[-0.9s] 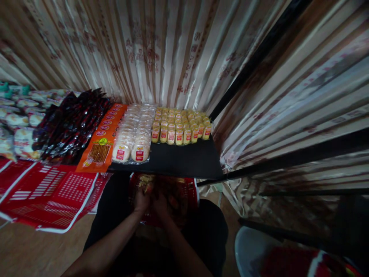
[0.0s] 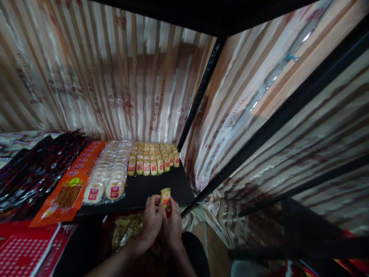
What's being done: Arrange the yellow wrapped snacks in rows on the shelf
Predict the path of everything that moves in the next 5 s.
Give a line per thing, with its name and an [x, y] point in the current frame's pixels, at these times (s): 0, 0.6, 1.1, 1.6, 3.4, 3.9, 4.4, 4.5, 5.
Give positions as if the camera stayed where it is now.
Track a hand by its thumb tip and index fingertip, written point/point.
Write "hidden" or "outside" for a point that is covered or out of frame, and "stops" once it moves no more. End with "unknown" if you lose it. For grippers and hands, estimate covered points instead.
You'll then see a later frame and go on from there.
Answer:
yellow wrapped snack with red label: [165, 198] [176, 173] [174, 165] stops
yellow wrapped snack with red label: hidden hidden hidden hidden hidden hidden [142, 228] [147, 223] [168, 194]
left hand: [159, 205]/[161, 200] [173, 178]/[175, 176] [173, 171]/[174, 168] [172, 171]/[174, 167] unknown
right hand: [165, 207]/[167, 197] [176, 179]/[179, 172] [175, 171]/[178, 164] [175, 171]/[174, 164] unknown

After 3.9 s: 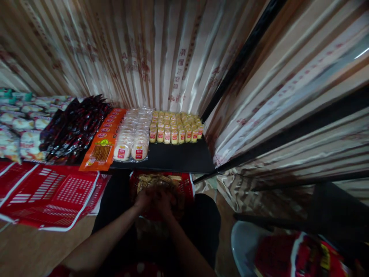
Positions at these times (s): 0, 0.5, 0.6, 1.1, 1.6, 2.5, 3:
yellow wrapped snack with red label: hidden [165, 186] [170, 183] [191, 162] [205, 144] [203, 134] [204, 134]
left hand: [152, 194]/[152, 193] [164, 187]/[162, 181] [169, 184]/[166, 179] [187, 165]/[187, 159] [201, 149]/[203, 144] [200, 144]/[202, 139] [202, 143]/[203, 141]
right hand: [155, 195]/[154, 191] [171, 194]/[170, 185] [174, 191]/[173, 183] [191, 171]/[193, 163] [203, 150]/[208, 145] [202, 141]/[205, 134] [204, 144]/[207, 135]

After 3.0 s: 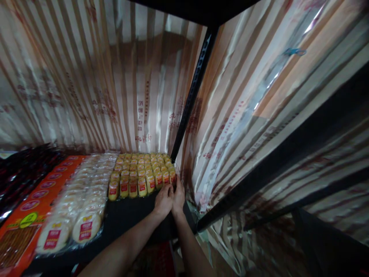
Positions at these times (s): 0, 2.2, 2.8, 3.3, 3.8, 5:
yellow wrapped snack with red label: hidden outside [119, 228] [121, 196] stops
left hand: [171, 190]/[173, 185] outside [107, 272]/[113, 236] [115, 232]/[121, 206] [119, 216]/[122, 199] outside

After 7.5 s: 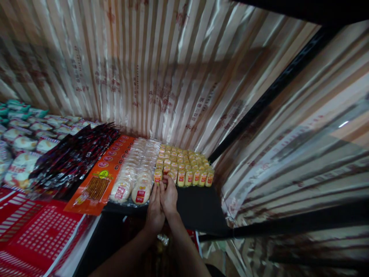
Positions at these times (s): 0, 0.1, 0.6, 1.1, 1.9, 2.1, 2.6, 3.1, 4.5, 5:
right hand: [164, 183]/[163, 177] [166, 185]/[164, 180] [169, 188]/[167, 179] [170, 190]/[167, 181] [171, 191]/[166, 182] [171, 191]/[167, 182] [172, 191]/[167, 182] [172, 192]/[166, 181] [159, 246]/[155, 235] [161, 246]/[156, 236]

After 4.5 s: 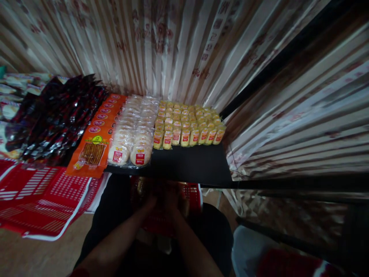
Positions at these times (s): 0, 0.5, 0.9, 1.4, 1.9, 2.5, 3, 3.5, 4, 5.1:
yellow wrapped snack with red label: hidden hidden hidden [168, 195] [176, 174] [178, 145] [178, 142] stops
right hand: [166, 193]/[162, 186] [168, 193]/[162, 186] [166, 195]/[164, 188] [172, 200]/[170, 191] unknown

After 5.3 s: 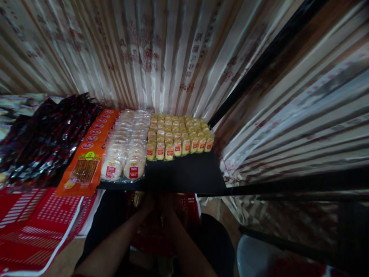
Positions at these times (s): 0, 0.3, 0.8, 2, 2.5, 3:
yellow wrapped snack with red label: hidden hidden hidden [176, 180] [163, 165] [160, 159]
left hand: [155, 193]/[158, 192] [156, 200]/[161, 193] [153, 216]/[157, 200] [171, 195]/[172, 189] [158, 187]/[159, 171] [157, 181]/[160, 166]

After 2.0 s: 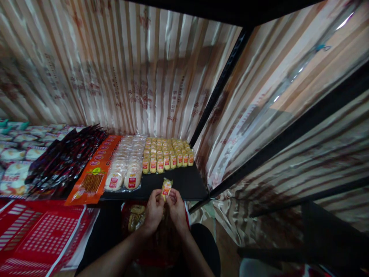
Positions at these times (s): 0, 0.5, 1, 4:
yellow wrapped snack with red label: [166, 189] [156, 178] [153, 173] [153, 172]
left hand: [161, 197]/[162, 193] [151, 192]/[152, 180] [151, 188]/[153, 176] [165, 215]/[168, 210]
right hand: [166, 196]/[168, 191] [158, 180]/[159, 176] [156, 177]/[156, 173] [172, 206]/[171, 209]

